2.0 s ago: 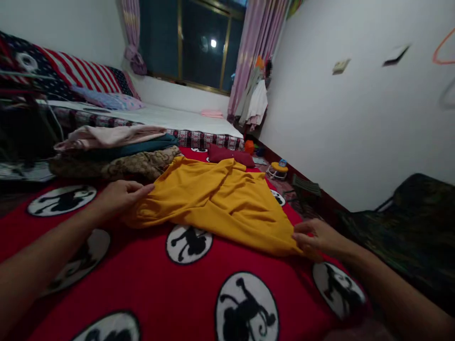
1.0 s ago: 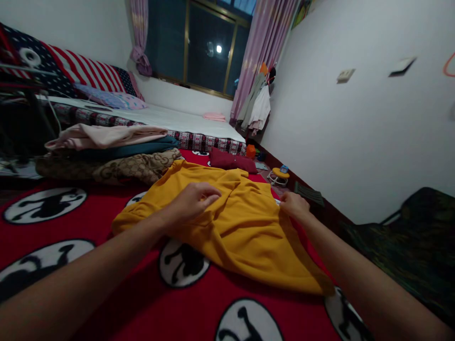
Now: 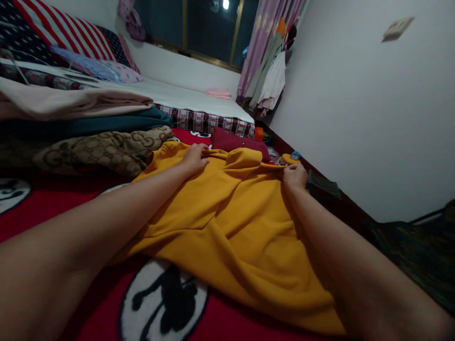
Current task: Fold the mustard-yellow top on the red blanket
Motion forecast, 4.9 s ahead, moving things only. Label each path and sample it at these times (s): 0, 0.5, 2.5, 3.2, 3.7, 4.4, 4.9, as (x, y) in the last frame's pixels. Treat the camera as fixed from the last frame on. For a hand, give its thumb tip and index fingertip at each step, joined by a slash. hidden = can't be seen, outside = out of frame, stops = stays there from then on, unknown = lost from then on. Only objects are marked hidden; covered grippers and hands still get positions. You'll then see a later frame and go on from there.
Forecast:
mustard-yellow long-sleeved top: (227, 223) (219, 207) (214, 235) (204, 238) (210, 275) (212, 253) (215, 245)
left hand: (207, 158)/(208, 150) (188, 196)/(190, 181) (24, 296)/(73, 288) (27, 284)/(86, 261) outside (184, 171)/(189, 165) (181, 170)/(183, 165)
right hand: (284, 170)/(284, 170) (266, 181)/(266, 171) (181, 313)/(151, 268) (322, 302)/(283, 268) (344, 287)/(319, 280) (245, 221)/(236, 219) (255, 176)/(254, 167)

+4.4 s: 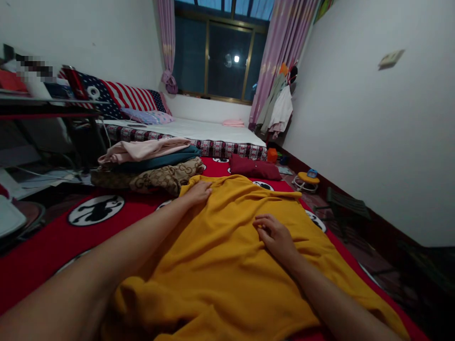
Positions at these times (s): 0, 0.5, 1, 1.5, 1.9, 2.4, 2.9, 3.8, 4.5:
mustard-yellow long-sleeved top: (235, 256) (236, 252) (232, 251) (234, 249) (236, 249) (237, 254) (237, 254) (231, 244) (239, 246)
right hand: (259, 228)/(253, 227) (267, 193)/(266, 186) (264, 200)/(274, 212) (243, 192)/(245, 192) (262, 158)/(262, 153) (274, 221)/(273, 213) (268, 187)/(265, 182) (230, 184)/(229, 177) (293, 205)/(298, 210)

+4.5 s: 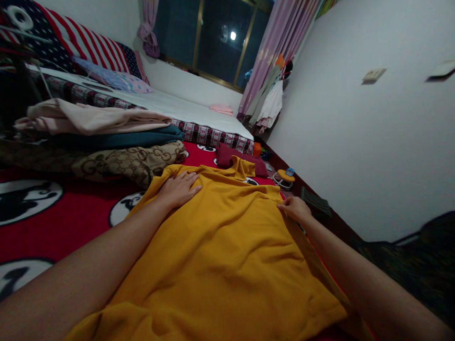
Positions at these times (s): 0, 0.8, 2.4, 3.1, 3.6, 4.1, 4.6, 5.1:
mustard-yellow long-sleeved top: (220, 246) (216, 247) (222, 260) (225, 255) (221, 253) (225, 273) (234, 242) (231, 241)

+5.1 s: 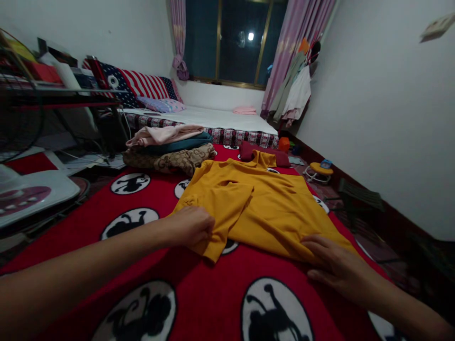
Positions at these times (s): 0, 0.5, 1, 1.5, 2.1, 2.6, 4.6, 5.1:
mustard-yellow long-sleeved top: (250, 207) (253, 204) (250, 205) (245, 193) (246, 195) (240, 218) (260, 222) (257, 221)
left hand: (204, 237)/(207, 237) (212, 164)/(208, 161) (218, 204)/(214, 195) unknown
right hand: (308, 268)/(297, 247) (326, 276)/(311, 247) (356, 248)/(346, 243) (318, 191)/(320, 189) (310, 222)/(295, 219) (326, 257)/(312, 256) (242, 202)/(240, 202) (243, 201)/(241, 200)

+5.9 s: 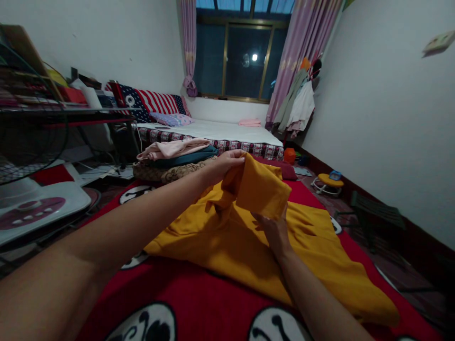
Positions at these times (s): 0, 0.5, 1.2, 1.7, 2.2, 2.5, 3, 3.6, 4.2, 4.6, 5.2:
mustard-yellow long-sleeved top: (256, 237) (252, 235) (252, 235) (253, 235) (252, 236) (247, 234) (246, 235) (247, 236) stops
left hand: (254, 159)/(252, 160) (233, 196)/(234, 187) (206, 194)/(209, 194) (199, 195)/(201, 196) (187, 224)/(190, 207) (179, 218)/(178, 212) (197, 255)/(198, 251) (171, 259)/(173, 266) (238, 251)/(245, 247) (244, 249)/(249, 229) (236, 219)/(236, 221)
right hand: (257, 208)/(275, 192) (294, 204)/(296, 202) (283, 209)/(290, 198) (341, 213)/(338, 207) unknown

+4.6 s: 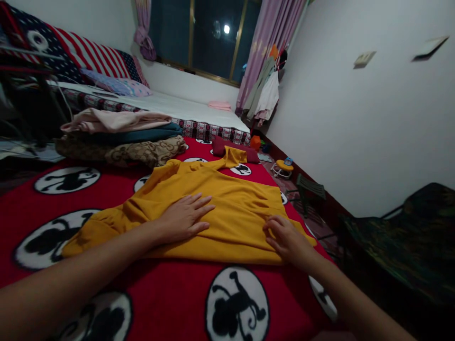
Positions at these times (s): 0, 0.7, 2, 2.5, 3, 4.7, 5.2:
mustard-yellow long-sleeved top: (212, 213) (213, 216) (214, 221) (208, 223) (216, 222) (210, 219) (202, 220)
left hand: (209, 225)/(214, 207) (201, 197)/(201, 200) (192, 196)/(196, 190) (191, 195)/(197, 188) (167, 181)/(178, 172) (161, 150)/(163, 147) (132, 131)/(145, 134)
right hand: (269, 237)/(265, 235) (221, 199)/(221, 200) unknown

